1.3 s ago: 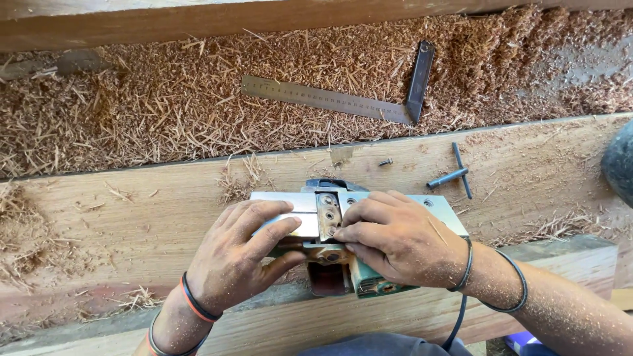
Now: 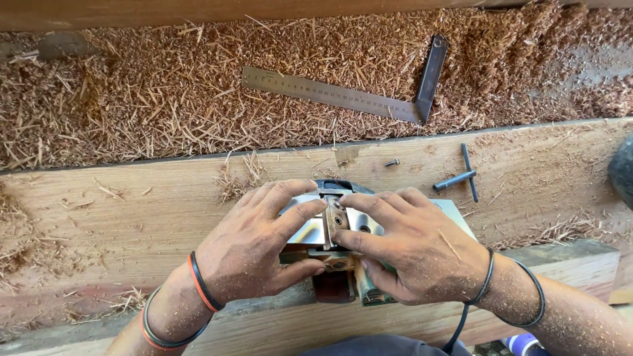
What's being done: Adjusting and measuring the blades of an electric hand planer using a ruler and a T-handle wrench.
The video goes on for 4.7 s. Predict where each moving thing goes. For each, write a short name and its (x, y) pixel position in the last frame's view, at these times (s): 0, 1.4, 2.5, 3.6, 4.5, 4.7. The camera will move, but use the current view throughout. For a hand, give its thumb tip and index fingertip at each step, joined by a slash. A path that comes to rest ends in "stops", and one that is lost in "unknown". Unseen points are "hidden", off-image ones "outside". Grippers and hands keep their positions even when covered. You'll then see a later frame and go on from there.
left hand: (318, 269)/(320, 207) (334, 266)/(315, 189) (329, 255)/(319, 188) (329, 257)/(315, 188) (326, 257)/(309, 182) (325, 257)/(309, 182)
right hand: (369, 267)/(336, 237) (364, 268)/(354, 221) (360, 278)/(349, 235) stops

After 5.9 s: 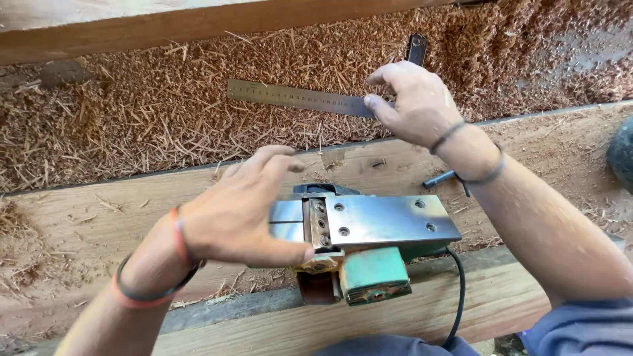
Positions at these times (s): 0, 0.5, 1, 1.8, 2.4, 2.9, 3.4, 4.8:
left hand: (301, 261)/(292, 174) (313, 286)/(328, 251) (298, 280)/(321, 253) (305, 275)/(310, 255) (309, 275)/(311, 255) (306, 277)/(307, 254) (283, 263)/(268, 230) (314, 273)/(297, 185)
right hand: (365, 105)/(369, 92) (336, 157)/(344, 149) (316, 207)/(327, 198) (319, 241)/(328, 228) (315, 207)/(323, 199) (320, 206)/(324, 202) (329, 247)/(320, 234) (354, 119)/(360, 96)

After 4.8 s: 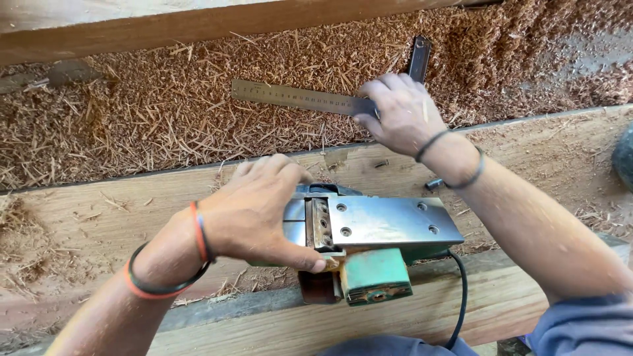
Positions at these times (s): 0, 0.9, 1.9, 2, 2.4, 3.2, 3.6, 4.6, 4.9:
steel try square ruler: (354, 105) (412, 145) (405, 148) (405, 148) (406, 152) (404, 162) (397, 162) (382, 101) (378, 107)
left hand: (314, 269)/(300, 182) (312, 287)/(316, 270) (311, 284)/(316, 257) (311, 284)/(316, 257) (311, 278)/(315, 256) (300, 267)/(287, 227) (300, 265)/(287, 194) (295, 279)/(278, 186) (311, 264)/(311, 178)
right hand: (359, 119)/(365, 96) (436, 150)/(426, 127) (424, 153)/(417, 134) (424, 156)/(418, 134) (425, 158)/(417, 134) (426, 170)/(418, 151) (422, 168)/(413, 149) (387, 117)/(388, 93) (377, 123)/(377, 95)

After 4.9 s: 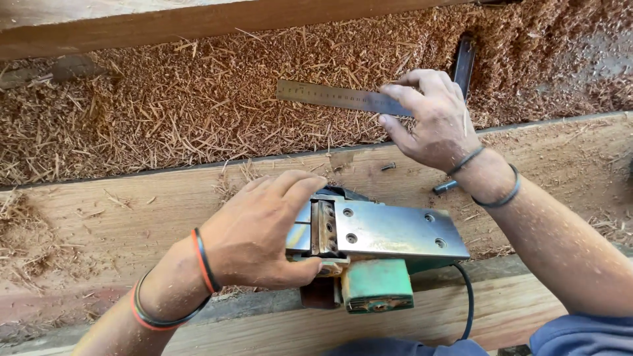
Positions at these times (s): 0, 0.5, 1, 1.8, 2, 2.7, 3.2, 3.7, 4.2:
steel try square ruler: (386, 104) (400, 105) stops
left hand: (315, 263)/(316, 177) (314, 249)/(320, 179) (313, 250)/(320, 180) (311, 276)/(326, 238) (316, 276)/(320, 240) (320, 281)/(323, 245) (321, 278)/(335, 231) (314, 277)/(326, 247) (305, 271)/(333, 252)
right hand: (384, 120)/(386, 91) (385, 226)/(377, 188) (377, 235)/(371, 200) (378, 257)/(367, 218) (379, 260)/(370, 223) (384, 261)/(372, 228) (372, 278)/(357, 236) (357, 295)/(337, 243) (396, 119)/(405, 93)

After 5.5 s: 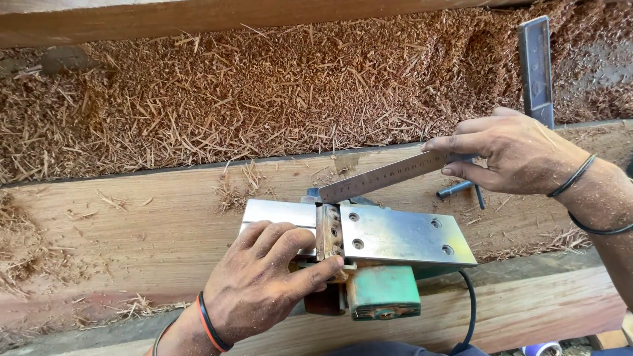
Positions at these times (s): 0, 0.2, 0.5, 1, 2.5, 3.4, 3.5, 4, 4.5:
steel try square ruler: (420, 163) (418, 162) (413, 162) (405, 160) (418, 105) stops
left hand: (318, 283)/(339, 263) (320, 285)/(340, 265) (320, 286)/(339, 266) (319, 287)/(340, 266) (341, 290)/(316, 208) (335, 299)/(317, 194) (336, 298)/(318, 195) (338, 294)/(318, 190) (289, 290)/(260, 182)
right hand: (445, 177)/(426, 145) (441, 177)/(424, 147) (437, 171)/(423, 145) (430, 164)/(413, 141) (385, 201)/(376, 171) (359, 294)/(340, 232) (359, 295)/(340, 233) (360, 293)/(339, 230) (429, 122)/(438, 94)

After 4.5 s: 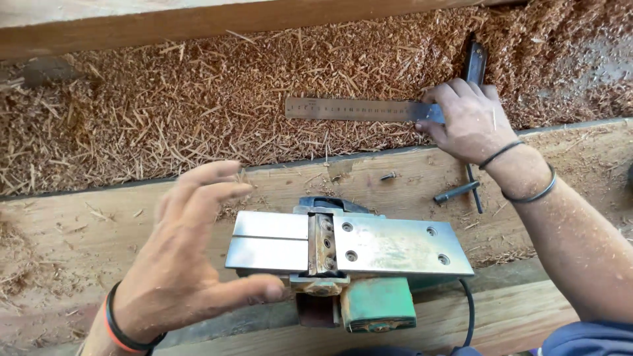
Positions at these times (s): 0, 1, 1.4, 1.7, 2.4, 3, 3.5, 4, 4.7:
steel try square ruler: (410, 111) (444, 154) (464, 164) (460, 166) (448, 170) (439, 175) (444, 159) (465, 166) (459, 163)
left hand: (278, 302)/(247, 191) (270, 280)/(235, 234) (272, 281)/(236, 234) (273, 282)/(237, 234) (272, 282)/(236, 234) (274, 282)/(238, 234) (273, 284)/(235, 234) (304, 297)/(331, 270) (322, 294)/(317, 272)
right hand: (421, 123)/(430, 94) (447, 200)/(423, 183) (444, 201)/(421, 183) (448, 197)/(425, 183) (441, 199)/(417, 189) (437, 198)/(416, 190) (437, 194)/(417, 187) (455, 190)/(439, 172) (430, 203)/(415, 192)

